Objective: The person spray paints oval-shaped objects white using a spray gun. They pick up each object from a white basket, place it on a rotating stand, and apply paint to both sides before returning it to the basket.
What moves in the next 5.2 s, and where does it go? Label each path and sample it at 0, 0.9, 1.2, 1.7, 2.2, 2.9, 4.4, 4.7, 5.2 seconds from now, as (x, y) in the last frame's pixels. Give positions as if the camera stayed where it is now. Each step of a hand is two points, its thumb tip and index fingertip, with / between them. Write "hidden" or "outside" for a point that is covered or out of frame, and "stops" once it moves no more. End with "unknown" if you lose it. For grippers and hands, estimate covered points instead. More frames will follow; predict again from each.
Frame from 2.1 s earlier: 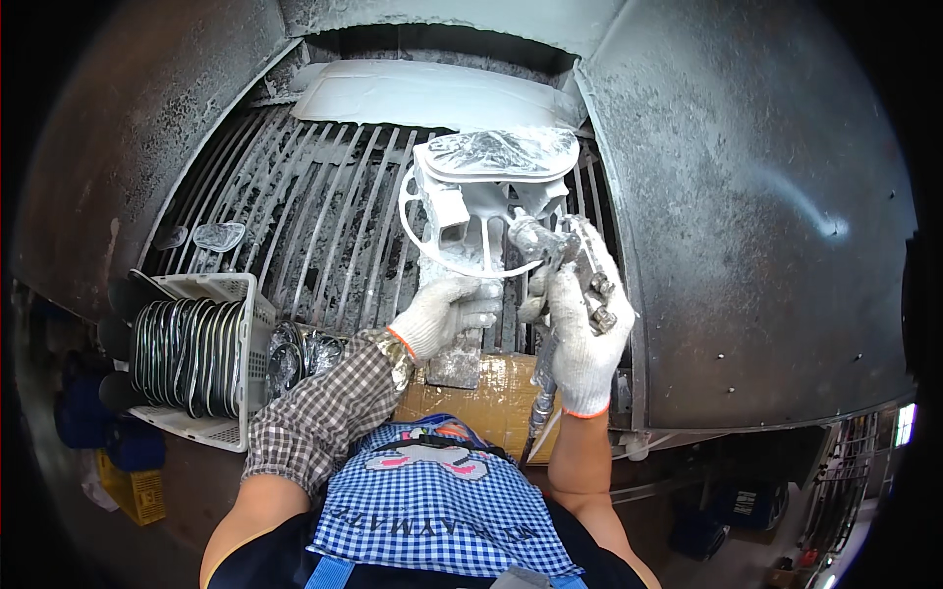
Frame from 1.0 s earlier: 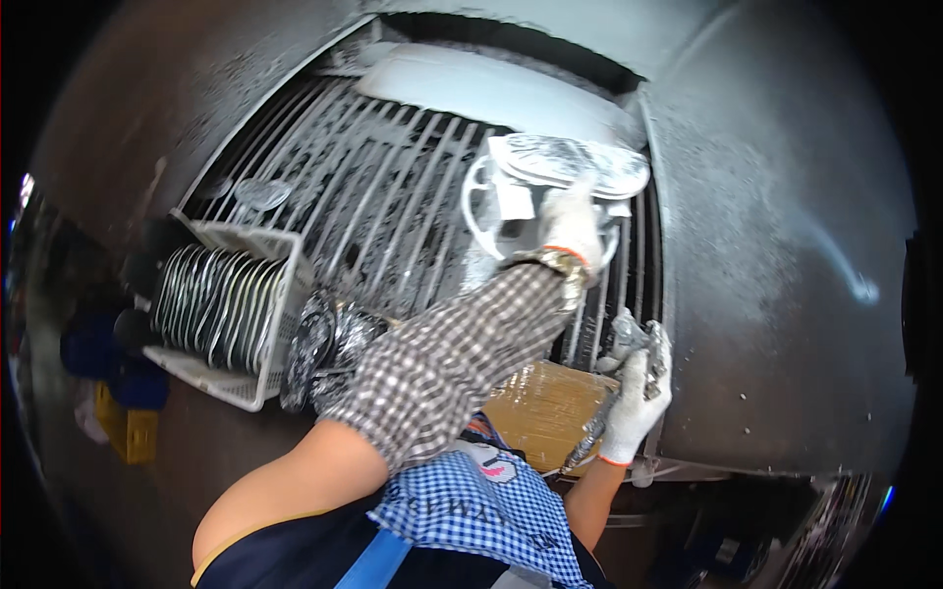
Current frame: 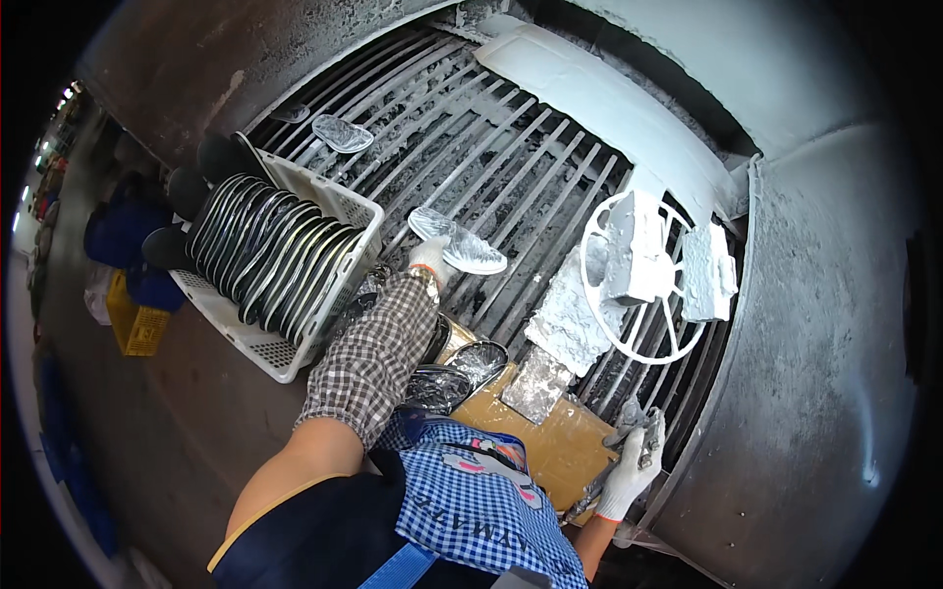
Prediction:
metal spray gun: (639, 428) (631, 439) (628, 443) (629, 456) (639, 467) (638, 467) (633, 456) (634, 456) (682, 436)
oval film-covered shoe sole: (457, 241) (500, 237) stops
oval film-covered shoe sole: (460, 375) (460, 375) (460, 371) (502, 353) (729, 260) (690, 230) (692, 236) (699, 243) (709, 258)
left hand: (446, 233)/(452, 227) (469, 380)/(469, 351) (444, 387)/(457, 363) (500, 382)/(546, 348) (683, 208)/(684, 170) (657, 194)/(647, 163) (702, 265)/(701, 244) (687, 272)/(713, 259) (550, 289)/(552, 258)
right hand: (640, 429)/(653, 411) (621, 447)/(639, 428) (618, 447)/(640, 429) (622, 457)/(642, 442) (635, 466)/(650, 451) (632, 467)/(652, 453) (625, 456)/(643, 441) (627, 456)/(644, 440) (671, 449)/(691, 415)

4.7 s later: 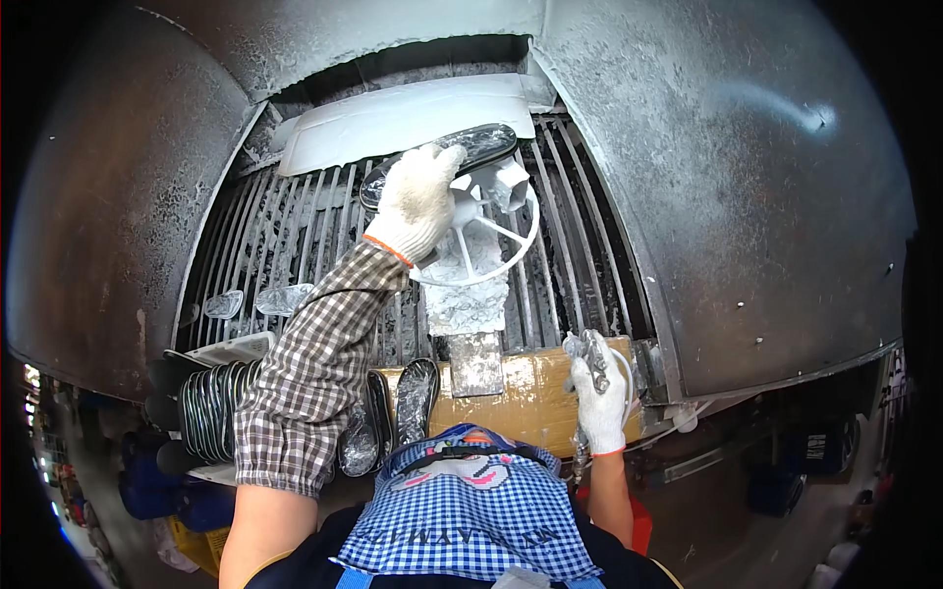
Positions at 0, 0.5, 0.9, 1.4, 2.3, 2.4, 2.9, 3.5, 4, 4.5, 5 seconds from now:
metal spray gun: (588, 356) (565, 307) (494, 272) (519, 246) (555, 228) (564, 226) (564, 236) (612, 239) (623, 260) (614, 268) (563, 282)
oval film-covered shoe sole: (438, 162) (433, 167) (433, 167) (433, 167) (434, 167) (433, 167) (436, 165) (442, 161) (447, 161) (455, 165) (457, 168)
left hand: (456, 188)/(461, 159) (383, 294)/(373, 273) (437, 301)/(448, 279) (436, 298)/(450, 275) (432, 295)/(445, 276) (432, 296)/(445, 275) (422, 294)/(435, 271) (378, 283)/(391, 263) (428, 287)/(447, 273) (383, 282)/(400, 266) (351, 257)/(368, 251)
right hand: (576, 362)/(590, 336) (557, 328)/(562, 283) (482, 303)/(483, 237) (509, 267)/(520, 221) (542, 245)/(556, 204) (549, 240)/(565, 201) (552, 250)/(569, 207) (604, 249)/(619, 209) (617, 274)/(625, 231) (613, 282)/(619, 240) (561, 299)/(565, 249)

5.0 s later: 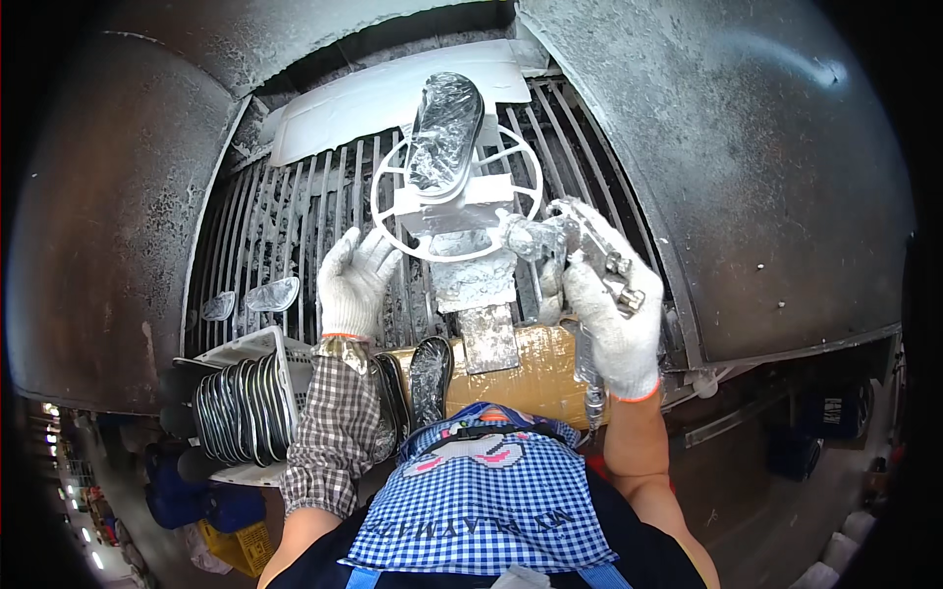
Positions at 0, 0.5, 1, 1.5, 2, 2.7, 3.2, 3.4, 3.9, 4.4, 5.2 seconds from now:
metal spray gun: (567, 247) (566, 212) (586, 201) (604, 189) (632, 188) (626, 231) (641, 232) (633, 232) (566, 238) (561, 182) (522, 204)
oval film-covered shoe sole: (445, 135) (446, 137) (448, 141) (441, 134) (448, 135) (447, 140) (450, 141) (447, 141) (434, 142) (421, 139) (429, 133)
left hand: (344, 240)/(362, 232) (331, 216)/(348, 209) (372, 242)/(383, 248) (390, 260)/(428, 248) (364, 258)/(401, 246) (412, 267)/(433, 263) (391, 263)/(426, 249) (374, 259)/(408, 245) (374, 265)/(401, 259) (407, 270)/(432, 263) (372, 261)/(397, 249)
right hand: (566, 266)/(567, 212) (564, 225)/(565, 180) (586, 211)/(584, 171) (605, 198)/(606, 161) (636, 194)/(636, 160) (630, 243)/(632, 197) (643, 238)/(643, 197) (632, 243)/(630, 200) (559, 255)/(561, 202) (557, 190)/(560, 153) (512, 227)/(521, 168)

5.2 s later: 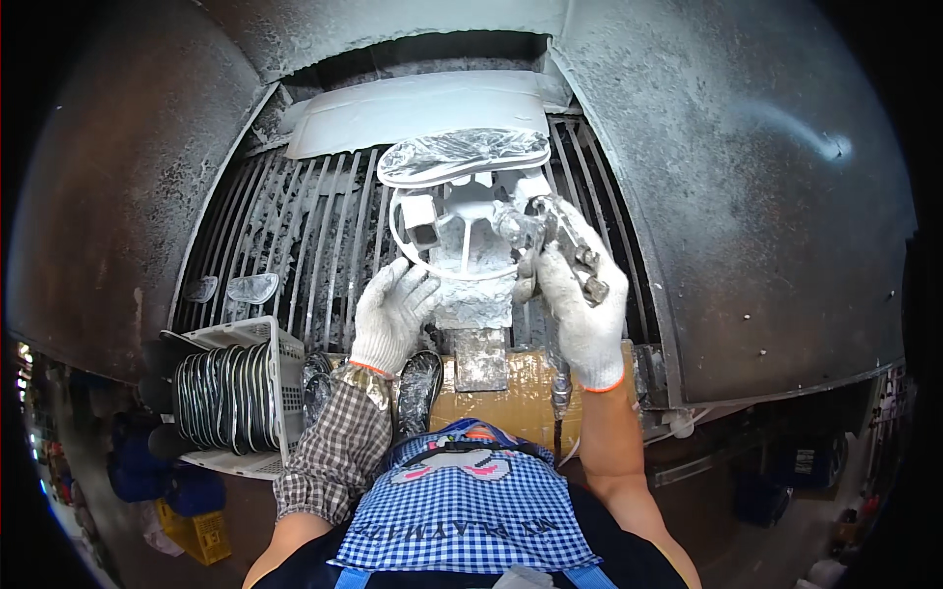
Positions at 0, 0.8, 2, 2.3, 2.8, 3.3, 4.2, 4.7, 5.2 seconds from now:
metal spray gun: (548, 237) (585, 355) (564, 364) (553, 362) (557, 365) (563, 367) (541, 358) (515, 360) (588, 363)
oval film-covered shoe sole: (464, 155) (464, 153) (354, 310) (314, 281) stops
oval film-covered shoe sole: (418, 392) (418, 392) (418, 392) (418, 392) (418, 392) (421, 391) (515, 319) (522, 317) (510, 270)
left hand: (385, 268)/(410, 261) (468, 163)/(473, 170) (360, 306)/(365, 301) (330, 287)/(342, 300) (411, 327)/(404, 312) (431, 376)/(430, 355) (461, 325)/(476, 304) (458, 329)/(473, 309) (430, 263)/(412, 222)
right hand: (537, 257)/(550, 204) (564, 374)/(582, 336) (545, 378)/(553, 358) (539, 379)/(547, 357) (543, 382)/(550, 356) (550, 381)/(557, 356) (525, 369)/(550, 321) (499, 381)/(519, 325) (575, 366)/(596, 335)

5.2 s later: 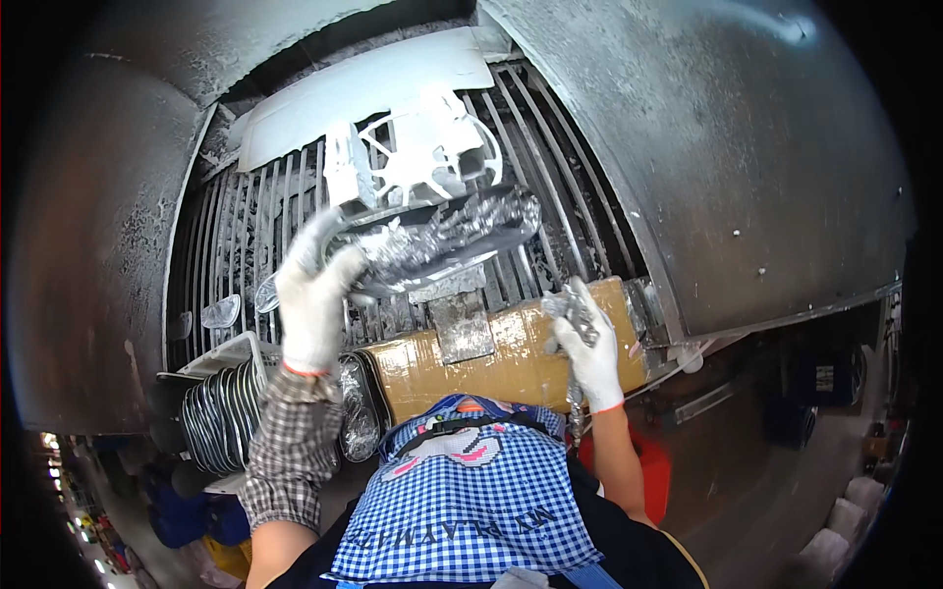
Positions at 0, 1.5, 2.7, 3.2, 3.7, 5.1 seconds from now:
metal spray gun: (572, 314) (572, 309) (470, 196) (503, 182) (549, 175) (559, 220)
oval film-covered shoe sole: (435, 240) (369, 126) (362, 128) (363, 127) (369, 123) (394, 126)
left hand: (359, 248)/(335, 207) (318, 129)/(322, 132) (409, 266)/(418, 237) (401, 267)/(413, 239) (384, 266)/(398, 243) (352, 262)/(373, 242)
right hand: (558, 320)/(575, 280) (563, 314)/(573, 282) (454, 223)/(464, 165) (497, 202)/(506, 150) (543, 186)/(552, 140) (559, 232)/(557, 179)

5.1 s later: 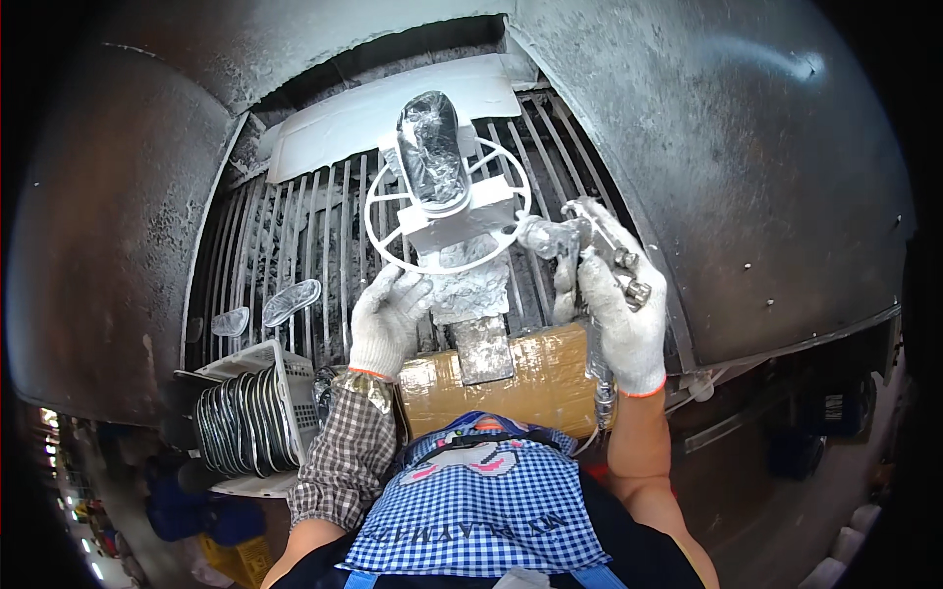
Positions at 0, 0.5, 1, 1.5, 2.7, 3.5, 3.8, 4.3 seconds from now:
metal spray gun: (581, 246) (542, 225) (544, 218) (527, 213) (568, 212) (603, 217) (596, 243) (611, 232)
left hand: (382, 279)/(403, 262) (336, 255)/(367, 248) (329, 245)/(357, 240) (364, 263)/(383, 265) (365, 274)/(399, 262) (335, 260)/(366, 251) (382, 265)/(400, 268) (384, 272)/(418, 266)
right hand: (581, 256)/(580, 208) (537, 237)/(540, 192) (536, 232)/(545, 185) (520, 231)/(531, 183) (557, 228)/(571, 181) (594, 231)/(607, 188) (591, 258)/(601, 205) (606, 246)/(613, 197)

